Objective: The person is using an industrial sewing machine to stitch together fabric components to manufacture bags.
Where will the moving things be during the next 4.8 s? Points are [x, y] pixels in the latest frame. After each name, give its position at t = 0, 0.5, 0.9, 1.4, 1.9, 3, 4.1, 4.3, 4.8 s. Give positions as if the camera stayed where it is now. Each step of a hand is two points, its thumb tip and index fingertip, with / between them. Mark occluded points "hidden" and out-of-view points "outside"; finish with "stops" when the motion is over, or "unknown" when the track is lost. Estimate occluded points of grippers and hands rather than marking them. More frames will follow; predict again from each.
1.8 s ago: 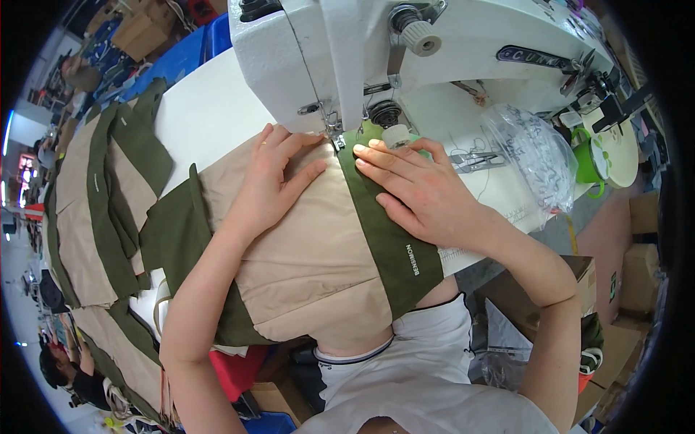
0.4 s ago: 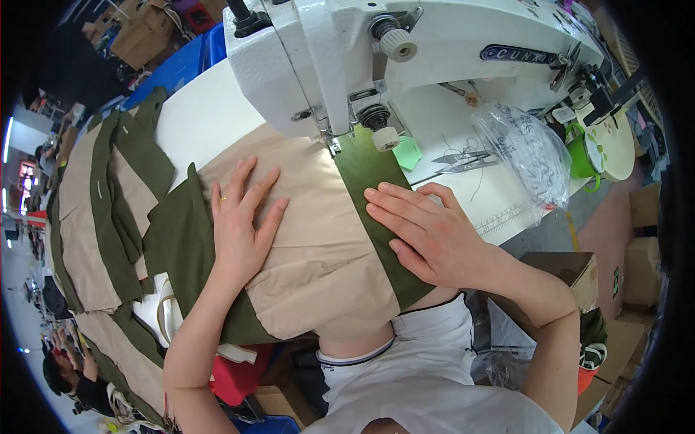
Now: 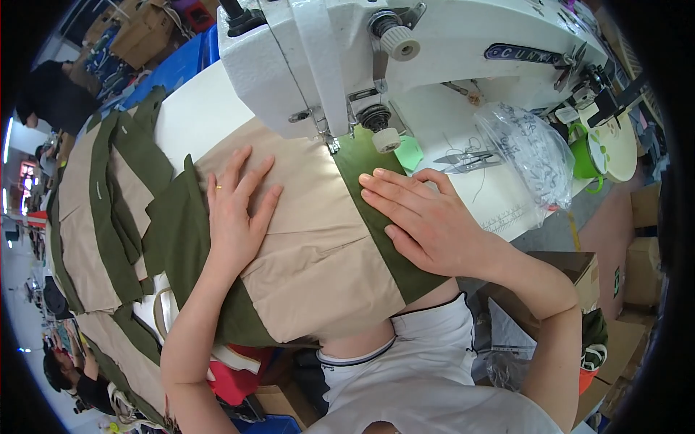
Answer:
beige and green bag panel with strap: [299, 241] [295, 238] [296, 237] [297, 231] [295, 231] [283, 210] [278, 194] [278, 189] [271, 178]
left hand: [275, 191]/[268, 162] [271, 179]/[266, 150] [270, 176]/[265, 148] [298, 218]/[295, 180] [305, 230]/[305, 192] [288, 192]/[291, 158] [318, 214]/[324, 181] [316, 209]/[323, 176] [306, 193]/[315, 160]
right hand: [395, 228]/[369, 193] [386, 219]/[364, 184] [388, 215]/[362, 180] [405, 267]/[383, 234] [402, 260]/[379, 226] [385, 227]/[361, 192] [393, 248]/[370, 214] [392, 243]/[368, 210] [385, 228]/[361, 195]

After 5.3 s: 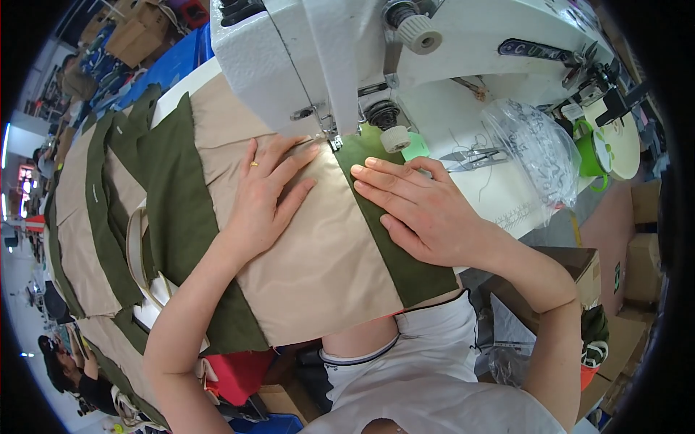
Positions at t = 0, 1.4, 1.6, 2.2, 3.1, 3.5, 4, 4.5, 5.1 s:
beige and green bag panel with strap: [267, 170] [263, 160] [264, 159] [259, 151] [247, 140] [247, 140] [240, 132] [234, 125] [232, 123]
left hand: [307, 184]/[314, 152] [316, 198]/[324, 165] [329, 231]/[339, 193] [320, 221]/[333, 185] [316, 206]/[327, 170] [344, 250]/[352, 212] [330, 227]/[339, 194] [323, 208]/[331, 176] [325, 226]/[340, 206]
right hand: [388, 218]/[362, 185] [400, 242]/[376, 213] [412, 258]/[387, 229] [407, 245]/[381, 215] [398, 227]/[372, 194] [407, 242]/[388, 218] [401, 226]/[379, 198] [393, 212]/[372, 181] [395, 217]/[376, 190]

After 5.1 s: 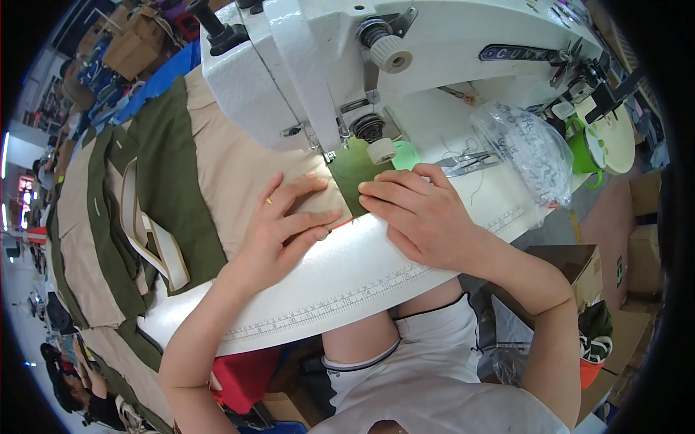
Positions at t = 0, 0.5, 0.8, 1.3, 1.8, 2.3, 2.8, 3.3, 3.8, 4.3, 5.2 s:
beige and green bag panel with strap: [228, 139] [221, 133] [219, 129] [214, 125] [217, 123] [222, 122] [203, 143] [233, 140] [195, 151] [88, 221] [78, 227]
beige and green bag panel with strap: [128, 367] [128, 367] [128, 367] [128, 367] [128, 367] [128, 367] [128, 367] [128, 367] [128, 367] [128, 367] [148, 385]
left hand: [322, 236]/[335, 216] [315, 218]/[329, 200] [309, 211]/[326, 194] [299, 196]/[315, 178] [292, 181]/[310, 162] [298, 174]/[316, 157] [276, 229]/[292, 213] [164, 191]/[131, 190] [89, 159]/[89, 142] [97, 201]/[88, 204] [115, 377]/[120, 370]
right hand: [389, 225]/[369, 200] [389, 216]/[365, 186] [390, 214]/[366, 185] [382, 194]/[352, 168] [372, 177]/[338, 153] [378, 177]/[352, 152] [386, 175]/[356, 150] [386, 173]/[354, 153] [392, 171]/[363, 154] [397, 161]/[370, 147] [399, 145]/[372, 129]

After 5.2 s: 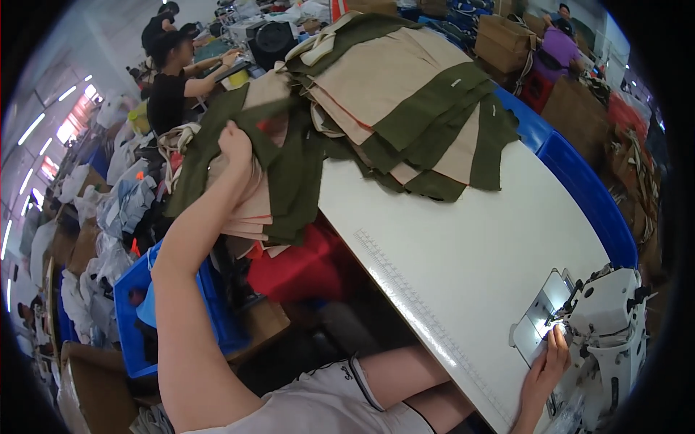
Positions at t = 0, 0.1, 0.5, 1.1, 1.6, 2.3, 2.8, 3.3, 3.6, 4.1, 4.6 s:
beige and green bag panel with strap: [244, 163] [238, 144] [419, 186] [457, 288] [472, 332] [483, 334] [485, 334] [484, 333] [477, 332] [479, 333] [471, 338]
left hand: [238, 118]/[244, 122] [230, 93]/[242, 94] [477, 168]/[476, 163] [495, 265]/[505, 260] [498, 334]/[523, 316] [516, 334]/[532, 327] stops
right hand: [547, 354]/[553, 333] [548, 354]/[554, 333] [548, 353]/[555, 332] [537, 358]/[545, 337] [498, 368]/[521, 350] [523, 361]/[539, 350] [524, 362]/[539, 350] [528, 361]/[540, 348] [526, 363]/[538, 349] [454, 416]/[460, 415] outside

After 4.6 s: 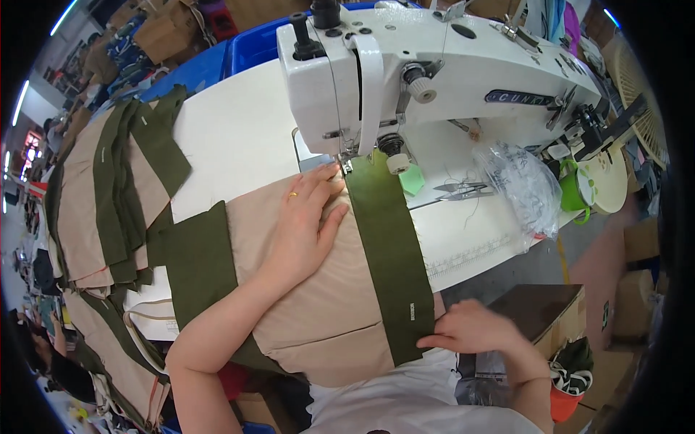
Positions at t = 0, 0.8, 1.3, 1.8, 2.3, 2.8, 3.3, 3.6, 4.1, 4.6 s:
beige and green bag panel with strap: [304, 277] [305, 275] [304, 270] [303, 268] [303, 264] [305, 261] [303, 260] [304, 258] [304, 254] [306, 252]
left hand: [340, 207]/[339, 187] [337, 207]/[337, 191] [335, 197]/[331, 183] [330, 189]/[328, 173] [329, 177]/[324, 164] [324, 196]/[323, 176] [323, 216]/[329, 190] [320, 209]/[326, 184] [319, 196]/[322, 172] [317, 191]/[321, 166]
right hand: [417, 344]/[446, 341] [384, 238]/[371, 208] [382, 224]/[369, 198] [381, 212]/[367, 187] [379, 200]/[357, 175] [388, 210]/[368, 190] [389, 213]/[370, 193] [389, 205]/[365, 184] [386, 195]/[356, 168] [389, 191]/[360, 167]

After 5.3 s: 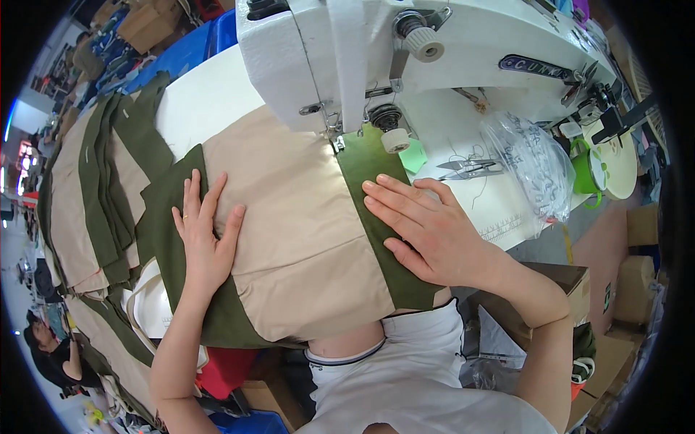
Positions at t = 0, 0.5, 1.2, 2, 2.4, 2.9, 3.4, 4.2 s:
beige and green bag panel with strap: [291, 247] [290, 244] [289, 235] [284, 226] [281, 214] [284, 221] [283, 228] [279, 221]
right hand: [393, 242]/[369, 200] [389, 237]/[369, 196] [386, 225]/[366, 187] [381, 208]/[362, 170] [385, 207]/[365, 169] [378, 239]/[368, 191] [381, 242]/[372, 204] [390, 235]/[375, 206]

